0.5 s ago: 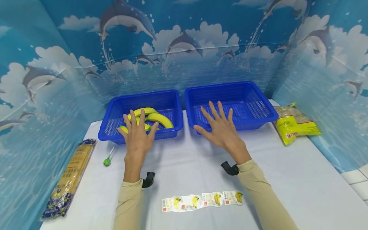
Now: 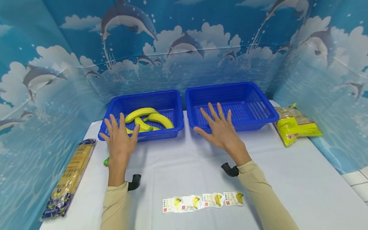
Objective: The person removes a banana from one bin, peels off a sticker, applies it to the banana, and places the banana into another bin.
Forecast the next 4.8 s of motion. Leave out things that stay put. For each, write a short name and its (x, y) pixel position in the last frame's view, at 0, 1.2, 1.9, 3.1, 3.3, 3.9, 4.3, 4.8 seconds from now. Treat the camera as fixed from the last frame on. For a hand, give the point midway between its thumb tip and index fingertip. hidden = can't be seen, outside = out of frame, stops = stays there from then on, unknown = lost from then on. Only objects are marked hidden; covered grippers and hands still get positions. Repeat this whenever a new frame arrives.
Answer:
left hand: (135, 119) (102, 131) (105, 132) (106, 133) unknown

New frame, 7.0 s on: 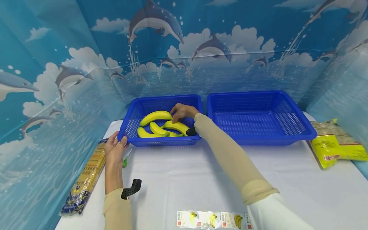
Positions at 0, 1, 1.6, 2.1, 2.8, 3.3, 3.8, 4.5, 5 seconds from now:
yellow banana: (156, 116) (160, 116) (159, 109) (162, 104) (179, 104) (192, 114) (206, 131) (219, 163) (221, 173)
right hand: (176, 118) (181, 113) (182, 104) (187, 98) (208, 100) (223, 112) (237, 131) (250, 162) (250, 171)

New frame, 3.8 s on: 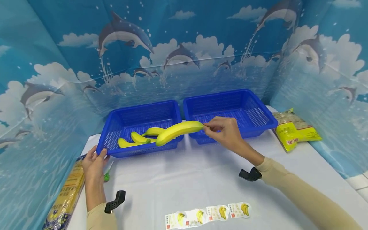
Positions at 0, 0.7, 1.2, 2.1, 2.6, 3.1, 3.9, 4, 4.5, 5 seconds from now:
yellow banana: (179, 129) (193, 156) (197, 165) (199, 167) (198, 163) stops
white banana label sticker: (175, 220) (175, 220) (175, 220) (175, 220) (175, 220) (175, 220) (179, 210) (179, 207) (179, 205) (181, 204)
clear backing strip with banana stickers: (206, 215) (206, 215) (206, 215) (206, 215) (206, 215) (206, 215) (210, 209) (211, 206) stops
left hand: (105, 147) (105, 147) (105, 147) (102, 145) (133, 143) (176, 204) (183, 208) (183, 207) (182, 205) (186, 200)
right hand: (209, 127) (223, 154) (225, 162) (226, 174) (227, 178) (227, 178) (227, 174) (227, 174) (225, 172) (220, 166)

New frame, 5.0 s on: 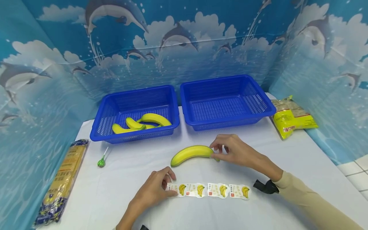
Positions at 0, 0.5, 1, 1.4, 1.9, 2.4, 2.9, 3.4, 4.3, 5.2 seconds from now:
white banana label sticker: (177, 190) (184, 189) (184, 186) (184, 187) (184, 188) (185, 193) (186, 195) (186, 193) (196, 182) (195, 154)
clear backing strip with banana stickers: (207, 190) (212, 189) stops
left hand: (182, 187) (189, 188) (191, 185) (199, 183) (200, 186) (199, 191) (196, 189) (197, 185) (205, 172) (193, 152)
right hand: (216, 154) (200, 183) (203, 182) (200, 183) (200, 186) (202, 185) (201, 190) (200, 187) (209, 174) (211, 153)

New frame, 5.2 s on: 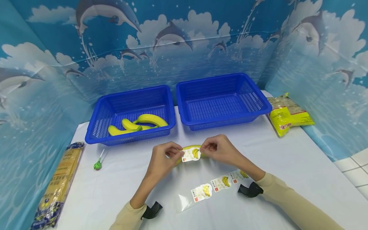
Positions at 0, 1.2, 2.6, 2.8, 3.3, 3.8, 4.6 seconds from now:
right hand: (208, 152) (208, 149) (205, 148) (203, 149) (202, 151) (201, 150) (202, 147)

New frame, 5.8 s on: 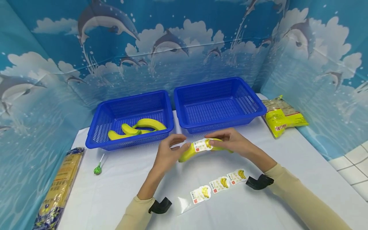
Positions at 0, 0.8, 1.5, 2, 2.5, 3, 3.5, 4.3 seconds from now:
yellow banana: (201, 146) (211, 144) (215, 137) (214, 120) (208, 103) (208, 95) (204, 95) (200, 97)
white banana label sticker: (202, 145) (211, 144) (214, 136) (213, 118) (208, 101) (208, 93) (204, 93) (199, 96)
left hand: (194, 141) (190, 128) (187, 126) stops
right hand: (214, 140) (222, 139) (225, 130) (223, 113) (218, 96) (217, 88) (213, 89) (208, 91)

